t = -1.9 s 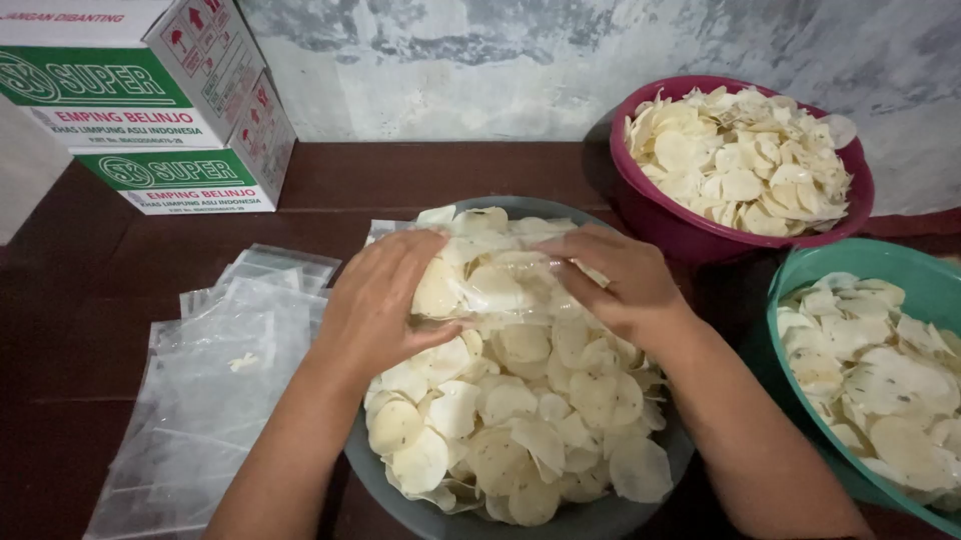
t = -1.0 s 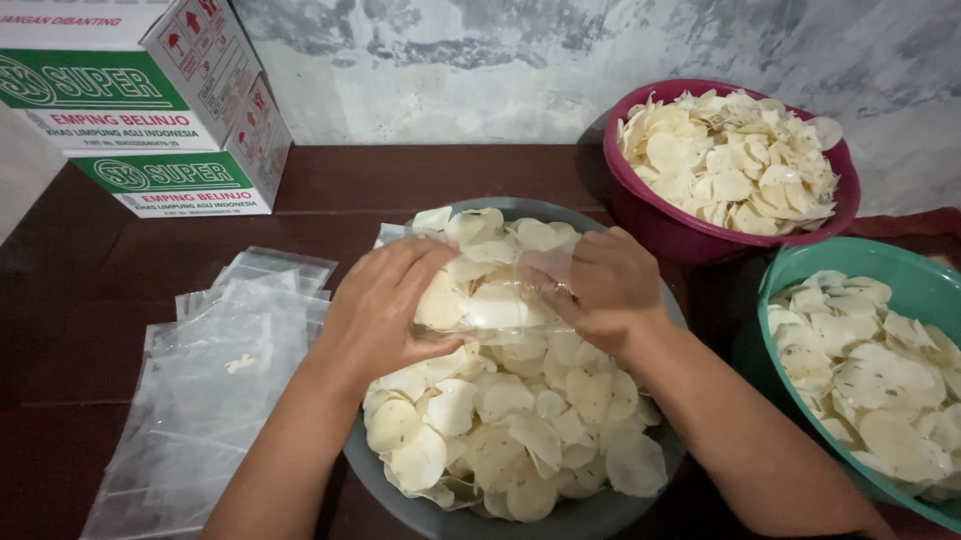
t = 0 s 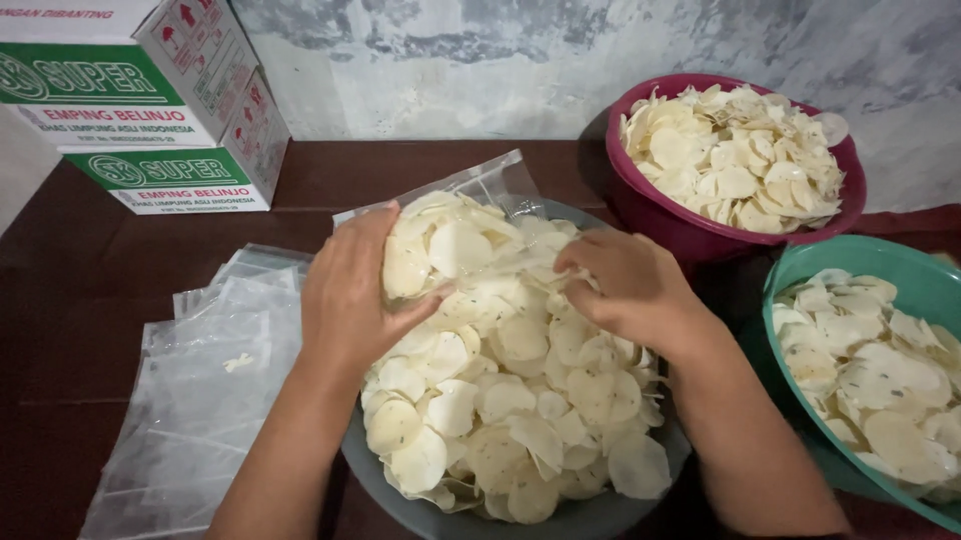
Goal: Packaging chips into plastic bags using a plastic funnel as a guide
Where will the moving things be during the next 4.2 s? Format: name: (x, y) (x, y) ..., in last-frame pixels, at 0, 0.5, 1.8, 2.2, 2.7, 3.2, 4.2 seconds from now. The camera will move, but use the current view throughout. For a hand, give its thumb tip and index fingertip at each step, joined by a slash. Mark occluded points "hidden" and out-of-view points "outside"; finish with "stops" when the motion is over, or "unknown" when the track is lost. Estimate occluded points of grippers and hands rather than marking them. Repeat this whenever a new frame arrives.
clear plastic bag filled with chips: (447, 240) (448, 244) (456, 251) (463, 254) (457, 204) (460, 220) (467, 210)
round pale chip: hidden hidden (555, 308) (587, 229) (487, 194) hidden hidden
left hand: (447, 293)/(398, 211) (451, 297)/(402, 213) (450, 305)/(410, 220) (456, 307)/(424, 222) (455, 261)/(425, 161) (463, 276)/(444, 181) (455, 270)/(423, 168)
right hand: (572, 281)/(566, 273) (578, 314)/(548, 293) (570, 304)/(558, 292) (601, 234)/(622, 217) (513, 182)/(524, 161) (497, 227)/(498, 212) (527, 276)/(535, 241)

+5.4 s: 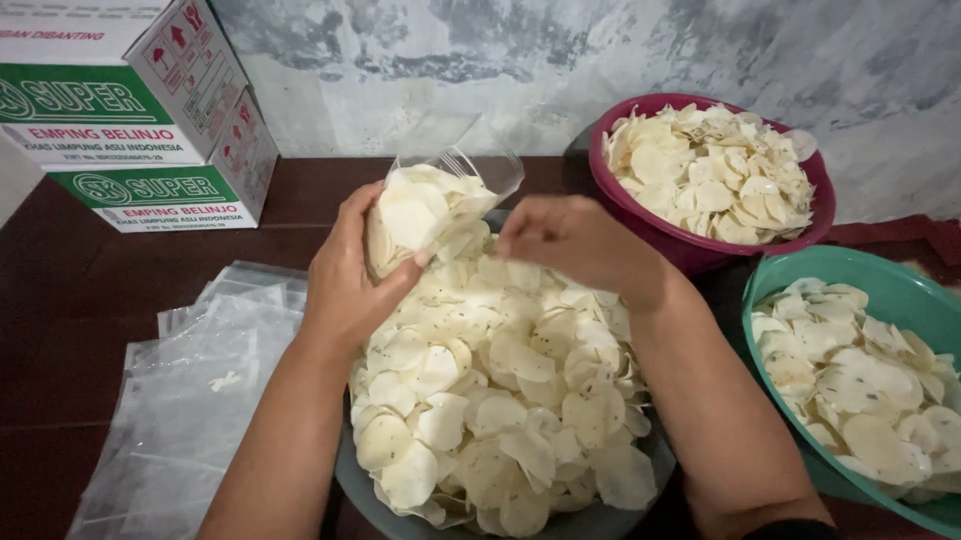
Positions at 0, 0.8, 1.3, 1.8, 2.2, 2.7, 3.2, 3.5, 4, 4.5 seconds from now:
clear plastic bag filled with chips: (432, 214) (447, 234) (450, 241) (452, 254) (439, 261) (439, 255) (436, 250) (439, 241) (433, 233) (438, 241)
left hand: (424, 262)/(380, 186) (442, 284)/(410, 198) (446, 292)/(422, 204) (458, 307)/(438, 208) (459, 298)/(446, 218) (453, 280)/(445, 214) (439, 271)/(441, 226) (442, 265)/(430, 218) (440, 260)/(394, 186) (444, 270)/(417, 195)
right hand: (502, 253)/(504, 251) (515, 198)/(526, 184) (517, 208)/(523, 211) (504, 239)/(504, 232) (500, 246)/(495, 246) (495, 242)/(490, 231) (495, 243)/(493, 226) (486, 241)/(484, 234) (485, 238)/(480, 234) (496, 234)/(482, 241)

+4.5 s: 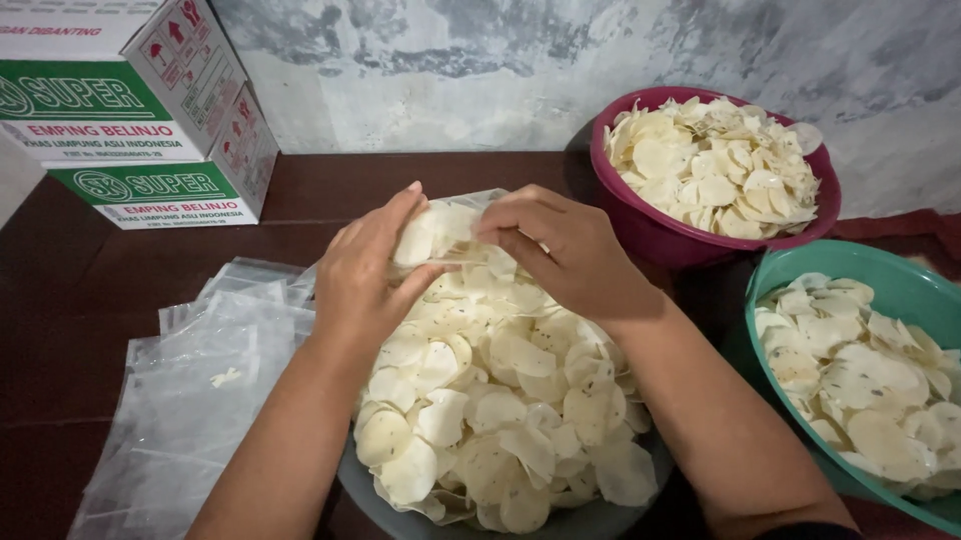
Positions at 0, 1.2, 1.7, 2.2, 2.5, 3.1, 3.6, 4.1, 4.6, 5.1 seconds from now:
clear plastic bag filled with chips: (437, 235) (439, 243) (438, 248) (439, 243) (441, 242) (441, 238) (435, 235) (401, 206) (429, 224) (431, 241)
left hand: (443, 265)/(416, 189) (448, 273)/(447, 216) (453, 279)/(448, 220) (455, 275)/(442, 206) (457, 277)/(444, 207) (457, 276)/(434, 201) (441, 263)/(427, 202) (410, 234)/(363, 169) (443, 256)/(414, 190) (436, 264)/(430, 218)
right hand: (495, 228)/(481, 235) (491, 248)/(495, 247) (488, 247)/(463, 222) (488, 253)/(471, 229) (491, 232)/(479, 225) (498, 209)/(488, 206) (491, 208)/(484, 207) (547, 210)/(524, 209) (498, 259)/(471, 239) (492, 235)/(479, 228)

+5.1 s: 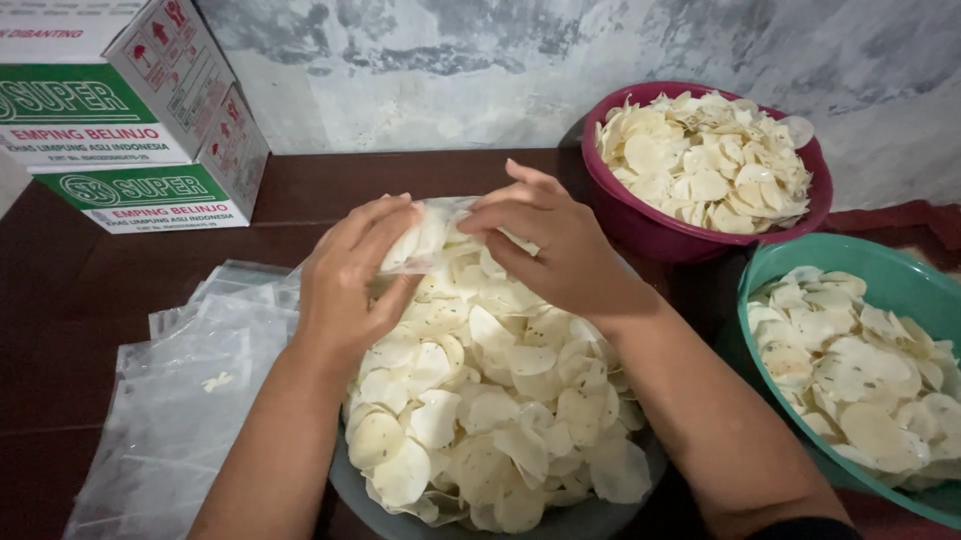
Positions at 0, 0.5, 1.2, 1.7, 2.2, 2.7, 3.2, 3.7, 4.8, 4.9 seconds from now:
clear plastic bag filled with chips: (420, 240) (428, 241) (420, 245) (419, 242) (435, 191) (475, 171) (477, 187) (484, 196) (469, 197) (470, 200)
left hand: (426, 263)/(420, 217) (440, 276)/(414, 199) (440, 277)/(419, 205) (433, 271)/(426, 206) (445, 214)/(410, 141) (437, 130)/(443, 94) (443, 164)/(445, 145) (479, 197)/(462, 137) (479, 219)/(458, 149) (483, 223)/(464, 159)
right hand: (481, 233)/(469, 226) (478, 223)/(481, 218) (481, 254)/(450, 231) (475, 276)/(426, 231) (471, 233)/(462, 196) (531, 185)/(618, 70) (508, 182)/(561, 88) (521, 216)/(548, 200) (520, 229)/(430, 171) (508, 232)/(439, 182)

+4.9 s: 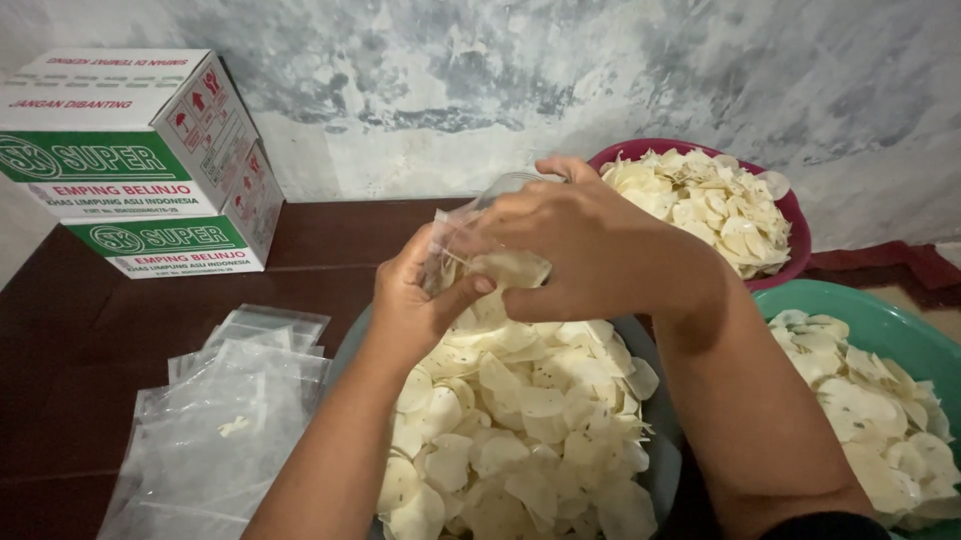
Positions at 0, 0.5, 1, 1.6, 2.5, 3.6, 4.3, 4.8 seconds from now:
clear plastic bag filled with chips: (485, 267) (477, 263) (475, 266) (460, 256) (479, 260) (495, 277) stops
left hand: (496, 286)/(478, 227) (491, 281)/(468, 207) (484, 274)/(465, 209) (460, 253)/(438, 201) (456, 240)/(444, 219) (516, 316)/(490, 234) (515, 308)/(494, 233) (515, 307)/(494, 234)
right hand: (521, 298)/(458, 253) (510, 288)/(496, 263) (514, 284)/(506, 272) (505, 232)/(487, 190) (526, 211)/(509, 226) (525, 309)/(514, 279) (521, 299)/(502, 274) (515, 306)/(510, 276)

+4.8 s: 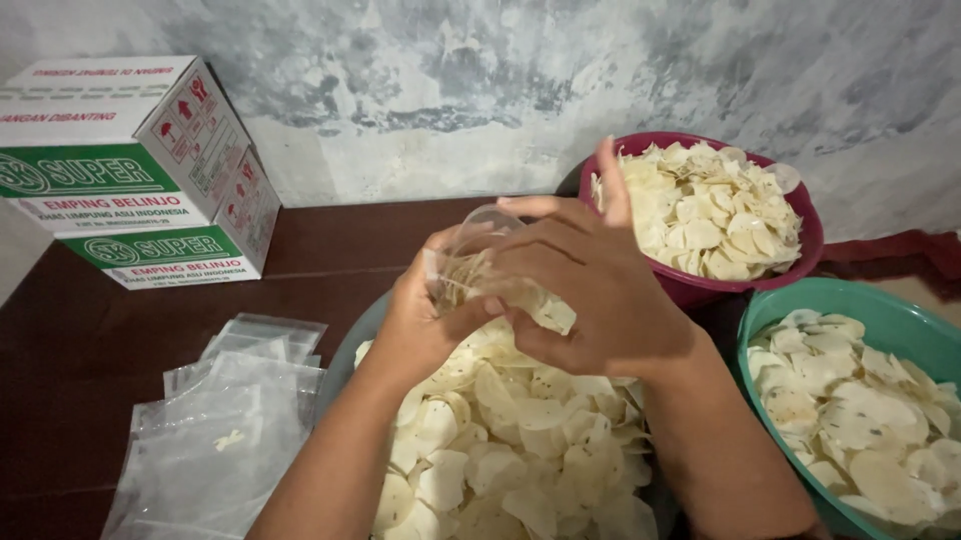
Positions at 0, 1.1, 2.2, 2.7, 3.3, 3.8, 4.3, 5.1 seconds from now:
clear plastic bag filled with chips: (480, 278) (465, 267) (474, 270) (474, 266) (480, 257) (480, 265) (470, 264) (469, 281)
left hand: (505, 309)/(483, 234) (469, 264)/(448, 224) (453, 243)/(446, 224) (448, 240)/(446, 230) (432, 236)/(436, 207) (436, 233)/(441, 222) (422, 237)/(433, 235) (453, 247)/(455, 235)
right hand: (503, 309)/(497, 278) (499, 246)/(492, 228) (501, 235)/(498, 233) (506, 228)/(506, 236) (528, 204)/(520, 214) (512, 231)/(504, 219) (494, 244)/(482, 228) (490, 239)/(482, 244)

